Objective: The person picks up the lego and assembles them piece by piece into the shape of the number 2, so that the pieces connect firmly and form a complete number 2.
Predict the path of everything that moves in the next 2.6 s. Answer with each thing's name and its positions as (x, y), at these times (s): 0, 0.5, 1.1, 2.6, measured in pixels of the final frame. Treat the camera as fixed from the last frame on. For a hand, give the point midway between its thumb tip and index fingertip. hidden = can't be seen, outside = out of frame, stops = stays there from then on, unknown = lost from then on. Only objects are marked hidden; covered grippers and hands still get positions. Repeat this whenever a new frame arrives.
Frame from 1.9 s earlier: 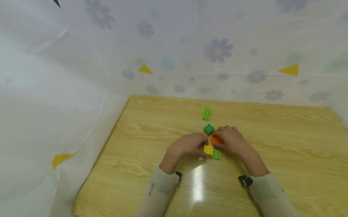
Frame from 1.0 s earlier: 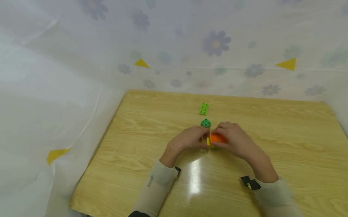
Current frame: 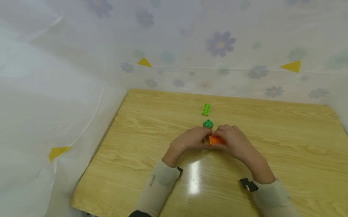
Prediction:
right hand: (214, 142) (215, 143) (215, 143) (220, 133)

